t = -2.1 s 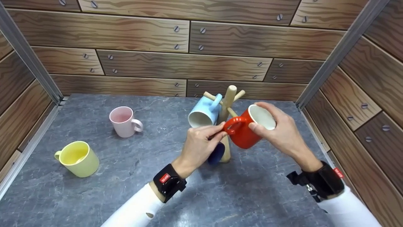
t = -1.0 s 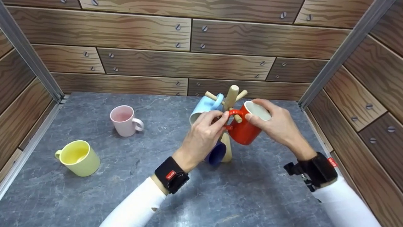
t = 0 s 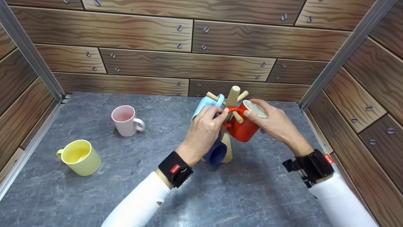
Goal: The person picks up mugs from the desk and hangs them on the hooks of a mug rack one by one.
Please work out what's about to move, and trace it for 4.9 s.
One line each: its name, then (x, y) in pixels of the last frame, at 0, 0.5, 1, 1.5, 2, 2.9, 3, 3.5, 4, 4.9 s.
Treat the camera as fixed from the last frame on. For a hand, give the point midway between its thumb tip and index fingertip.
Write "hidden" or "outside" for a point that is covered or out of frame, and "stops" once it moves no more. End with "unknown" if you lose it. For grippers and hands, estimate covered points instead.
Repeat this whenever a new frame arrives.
wooden mug rack: (228, 124) (228, 124) (228, 124) (228, 124) (228, 124) (224, 125) (224, 125) (223, 126) (218, 129) (216, 130)
left hand: (231, 116) (230, 119) (223, 118) (211, 109) (210, 98) (215, 96) (215, 96) (215, 95) (213, 92) (229, 126)
right hand: (252, 110) (252, 109) (257, 106) (267, 98) (249, 89) (238, 93) (238, 93) (237, 93) (231, 96) (229, 95)

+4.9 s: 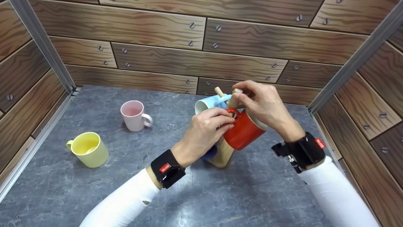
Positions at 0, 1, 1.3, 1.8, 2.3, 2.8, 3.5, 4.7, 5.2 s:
pink mug: (134, 115) (134, 115) (134, 115) (134, 115) (134, 115) (134, 115) (134, 115) (139, 115) (149, 108)
left hand: (239, 126) (233, 124) (227, 120) (220, 112) (219, 106) (215, 105) (150, 109) (142, 110) (153, 105)
right hand: (240, 95) (240, 96) (241, 97) (240, 98) (240, 98) (243, 94) (270, 92) (279, 105) (280, 106)

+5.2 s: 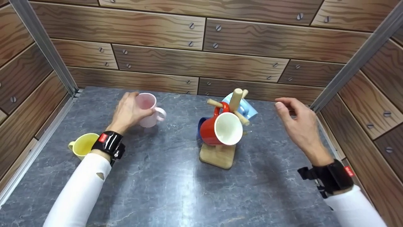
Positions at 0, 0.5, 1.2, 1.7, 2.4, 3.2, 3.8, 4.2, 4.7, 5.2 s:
red mug: (221, 129) (221, 129) (221, 129) (221, 129) (221, 129) (221, 129) (232, 129) (232, 130) (233, 131) (228, 130)
pink mug: (147, 110) (160, 115) (172, 102) (207, 120) (236, 140) (274, 139) (271, 128) (268, 124) (266, 122) (262, 123)
left hand: (154, 105) (167, 108) (181, 92) (213, 104) (245, 120) (239, 118) (245, 127) (248, 130) (246, 136) (239, 134)
right hand: (281, 106) (277, 107) (271, 103) (259, 109) (263, 137) (295, 136) (287, 127) (281, 123) (279, 122) (274, 121)

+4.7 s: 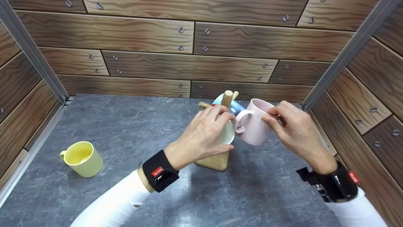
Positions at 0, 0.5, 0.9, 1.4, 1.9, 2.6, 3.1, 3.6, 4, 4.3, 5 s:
red mug: (224, 132) (218, 132) (216, 131) (211, 129) (207, 127) (204, 126) (201, 126) (191, 122) stops
pink mug: (256, 122) (252, 123) (246, 127) (240, 132) (236, 134) (233, 137) (232, 137) (228, 136) stops
left hand: (238, 137) (231, 135) (230, 134) (224, 132) (222, 131) (222, 128) (217, 127) (195, 125) (181, 131) (167, 135) (196, 110)
right hand: (270, 122) (265, 121) (259, 123) (253, 127) (252, 130) (252, 131) (254, 129) (256, 121) (259, 117) (258, 111) (232, 96)

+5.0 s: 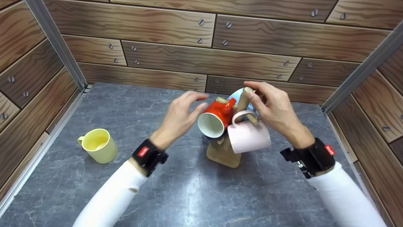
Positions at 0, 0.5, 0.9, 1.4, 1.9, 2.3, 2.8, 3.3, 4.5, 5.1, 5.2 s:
left hand: (213, 105) (226, 102) (225, 101) (225, 95) (225, 90) (225, 88) (228, 87) (218, 90) (132, 132) (115, 140) (115, 140)
right hand: (251, 93) (251, 93) (250, 93) (248, 90) (245, 91) (243, 90) (243, 90) (243, 90) (256, 101) (251, 102) (252, 102)

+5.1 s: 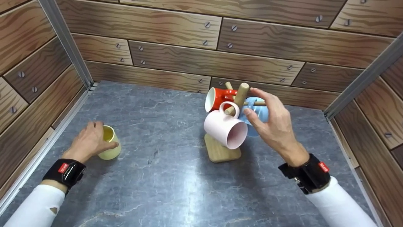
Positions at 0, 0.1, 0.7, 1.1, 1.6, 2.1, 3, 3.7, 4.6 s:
yellow mug: (108, 144) (109, 144) (137, 139) (175, 141) (196, 151) (203, 160) (226, 168) (242, 170) (249, 157)
left hand: (118, 137) (118, 137) (144, 135) (180, 134) (200, 142) (207, 152) (210, 157) (231, 160) (236, 154)
right hand: (254, 103) (255, 103) (264, 111) (246, 136) (220, 165) (204, 162) (230, 164) (248, 165) (255, 152)

